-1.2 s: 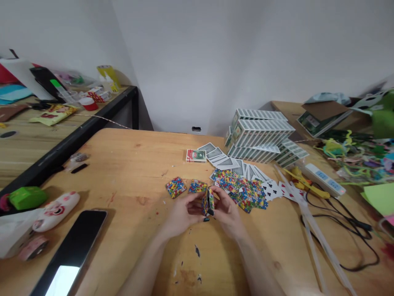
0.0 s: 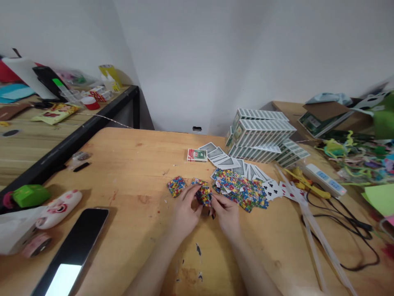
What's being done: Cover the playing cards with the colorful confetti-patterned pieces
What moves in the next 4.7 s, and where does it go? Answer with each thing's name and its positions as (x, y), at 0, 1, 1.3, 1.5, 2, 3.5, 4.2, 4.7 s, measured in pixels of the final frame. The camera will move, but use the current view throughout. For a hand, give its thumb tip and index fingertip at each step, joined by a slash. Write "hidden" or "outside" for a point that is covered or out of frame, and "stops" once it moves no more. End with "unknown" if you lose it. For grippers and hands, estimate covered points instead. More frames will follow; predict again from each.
folded confetti-patterned card square: (205, 196) (204, 193) (204, 193) (204, 194) (205, 207) (196, 193) (197, 193) hidden
queen of spades playing card: hidden hidden hidden hidden hidden (229, 184) (228, 183) (198, 191)
left hand: (199, 204)/(201, 186) (197, 202)/(201, 185) (199, 202)/(202, 186) (200, 204)/(203, 186) (200, 200)/(202, 202) (187, 192)/(184, 200) (189, 192)/(188, 200) (195, 193)/(195, 192)
right hand: (211, 198)/(205, 196) (210, 199)/(208, 196) (208, 201)/(206, 194) (210, 201)/(208, 200) (209, 199)/(206, 209) (224, 189)/(238, 176) (238, 188)/(233, 188) (215, 195)/(212, 192)

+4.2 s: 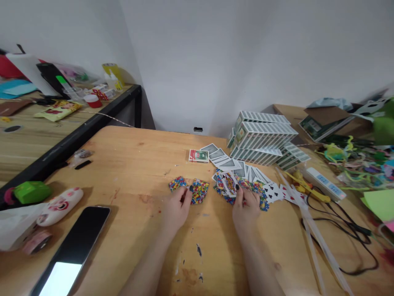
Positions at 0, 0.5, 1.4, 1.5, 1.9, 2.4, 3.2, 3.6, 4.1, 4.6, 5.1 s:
queen of spades playing card: (230, 184) (200, 191) (197, 190) (194, 187) (190, 183) (201, 198) stops
ten of spades playing card: hidden hidden (214, 184) (207, 185) (200, 194) (200, 191) (207, 197) stops
left hand: (190, 192)/(189, 200) (197, 194)/(196, 192) (192, 190)/(186, 181) (191, 189)/(185, 179) (190, 188)/(188, 187) (196, 193)/(193, 182) (198, 193)/(198, 195) (198, 193)/(197, 200) (199, 197)/(200, 195) stops
right hand: (239, 190)/(234, 190) (217, 196)/(213, 193) (226, 192)/(222, 189) (216, 193)/(213, 190) (206, 202)/(203, 194) (208, 202)/(204, 200) (210, 197)/(205, 196) (210, 197)/(205, 199) (209, 199)/(205, 200) (208, 199)/(205, 202) (208, 199)/(205, 198)

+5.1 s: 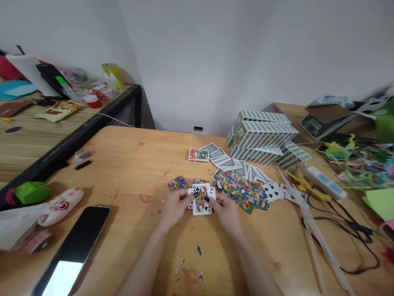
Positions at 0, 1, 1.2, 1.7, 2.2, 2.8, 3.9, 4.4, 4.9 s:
left hand: (198, 195)/(200, 194) (197, 194)/(200, 194) (197, 194)/(199, 193) (196, 193)/(198, 194) (199, 199)/(202, 194) (200, 195)/(203, 193) (201, 198)/(198, 199) (196, 194)/(195, 203) (197, 193)/(196, 206)
right hand: (208, 199)/(205, 197) (208, 198)/(205, 199) (208, 198)/(205, 198) (209, 197)/(206, 200) (211, 197)/(210, 203) (211, 198)/(209, 203) (209, 202)/(206, 202) (205, 205)/(201, 204) (205, 206)/(201, 207)

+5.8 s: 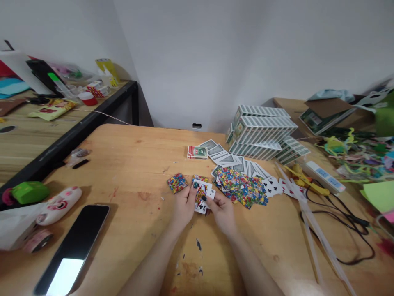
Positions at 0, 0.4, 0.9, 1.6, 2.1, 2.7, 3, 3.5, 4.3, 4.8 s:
queen of spades playing card: (201, 197) (206, 193) (205, 193) (202, 200) (202, 207) (203, 212) (198, 209) (205, 203) (216, 211) (217, 203)
ten of spades playing card: (211, 195) (215, 191) (214, 192) (202, 212) (198, 219) (195, 224) (192, 220) (209, 213) (224, 219) (221, 212)
left hand: (196, 189)/(197, 198) (200, 193)/(199, 205) (200, 192)/(201, 196) (197, 196)/(203, 192) (197, 195)/(201, 189) (198, 196)/(203, 192) (195, 194)/(197, 189) (201, 196)/(202, 193) (209, 210)/(216, 200) (205, 204)/(211, 196)
right hand: (205, 197)/(201, 198) (211, 194)/(207, 192) (208, 194)/(204, 193) (208, 197)/(207, 190) (206, 202)/(207, 203) (209, 205)/(203, 205) (208, 207)/(200, 201) (212, 195)/(210, 195) (218, 194)/(220, 200) (224, 189)/(223, 192)

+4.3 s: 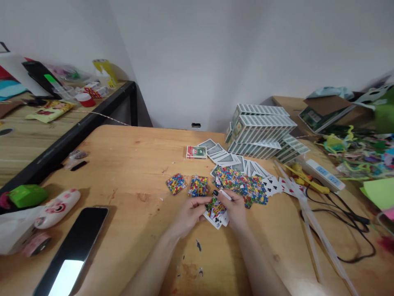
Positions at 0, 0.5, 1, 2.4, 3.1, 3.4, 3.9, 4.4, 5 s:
queen of spades playing card: (215, 211) (216, 203) (205, 203) (205, 201) (210, 201) (209, 199) (209, 201) (202, 192) (205, 194)
ten of spades playing card: (223, 220) (221, 212) (206, 212) (204, 210) (211, 211) (209, 209) (211, 211) (208, 198) (211, 195)
left hand: (209, 210)/(216, 200) (205, 204)/(211, 196) (200, 195)/(201, 196) (200, 196)/(200, 194) (200, 200)/(206, 192) (197, 198)/(205, 190) (202, 199)/(205, 195) (195, 190)/(193, 179) (201, 196)/(201, 195)
right hand: (217, 195)/(219, 200) (224, 189)/(223, 191) (213, 196)/(213, 200) (212, 196)/(207, 194) (217, 193)/(213, 191) (219, 192)/(213, 186) (217, 192)/(212, 191) (215, 191)/(212, 184) (215, 191)/(213, 179)

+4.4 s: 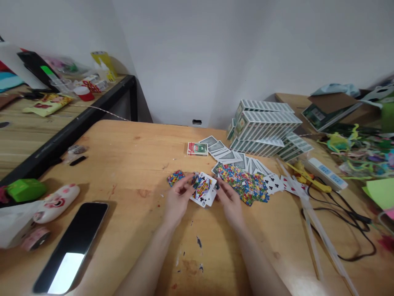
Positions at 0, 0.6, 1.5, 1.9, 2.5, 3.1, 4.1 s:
queen of spades playing card: (203, 189) (206, 191) (206, 193) (205, 192) (204, 190) (213, 190) (213, 191)
ten of spades playing card: (209, 195) (213, 192) (213, 193) (212, 192) (213, 191) (218, 185) (218, 187)
left hand: (196, 187)/(194, 176) (202, 193)/(202, 192) (201, 193)/(202, 191) (199, 192)/(200, 193) (196, 192)/(199, 190) (208, 201)/(211, 200) (206, 201)/(210, 199)
right hand: (217, 188)/(213, 181) (216, 189)/(214, 177) (216, 189)/(215, 175) (216, 190)/(214, 176) (212, 193)/(205, 189) (218, 193)/(214, 189) (221, 191)/(219, 182)

